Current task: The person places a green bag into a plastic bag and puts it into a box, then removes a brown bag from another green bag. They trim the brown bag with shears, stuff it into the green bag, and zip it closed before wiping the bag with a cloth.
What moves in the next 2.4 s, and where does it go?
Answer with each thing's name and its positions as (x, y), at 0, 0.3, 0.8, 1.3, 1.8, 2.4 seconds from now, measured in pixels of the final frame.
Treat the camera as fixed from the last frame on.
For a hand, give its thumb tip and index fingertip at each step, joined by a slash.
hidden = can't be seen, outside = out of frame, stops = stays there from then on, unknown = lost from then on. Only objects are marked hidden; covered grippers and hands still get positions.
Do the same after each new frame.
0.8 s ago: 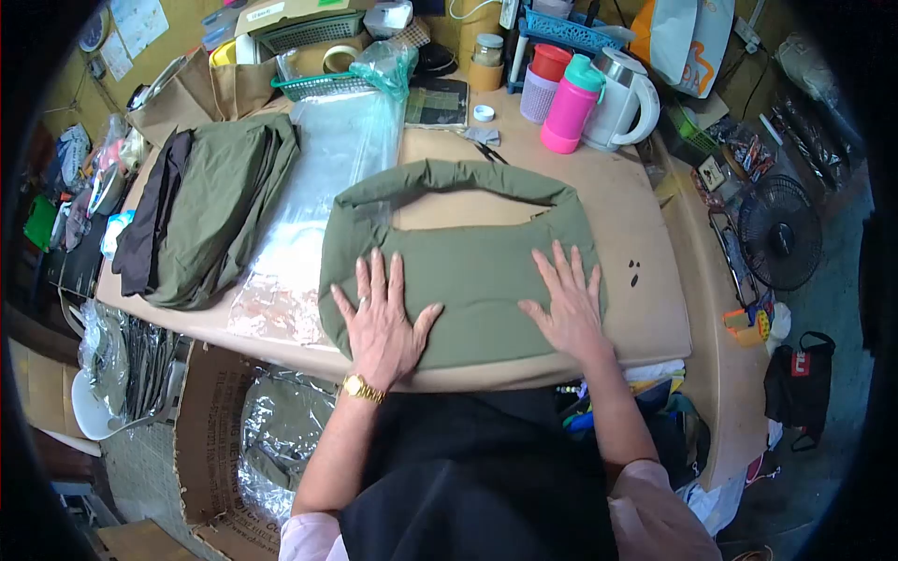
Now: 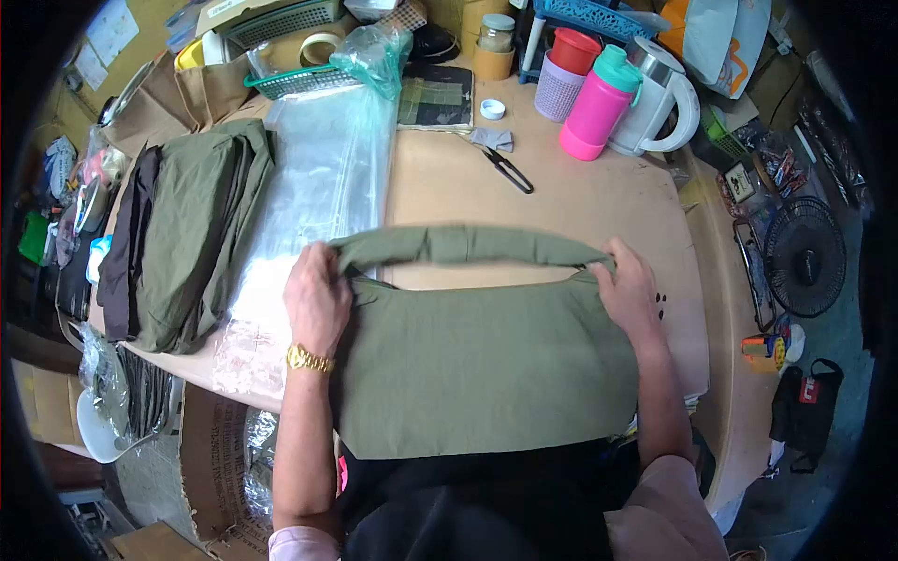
small grey wiping cloth: (491, 139) (491, 139) (491, 139) (498, 114) (471, 308) (463, 298)
left hand: (334, 275)/(331, 263) (320, 289)/(321, 281) (415, 333)/(391, 279) (501, 399)/(494, 331) stops
right hand: (597, 270)/(608, 253) (615, 285)/(614, 266) (589, 211)/(586, 198) (505, 121)/(511, 120) (493, 317)/(485, 310) (493, 302)/(488, 302)

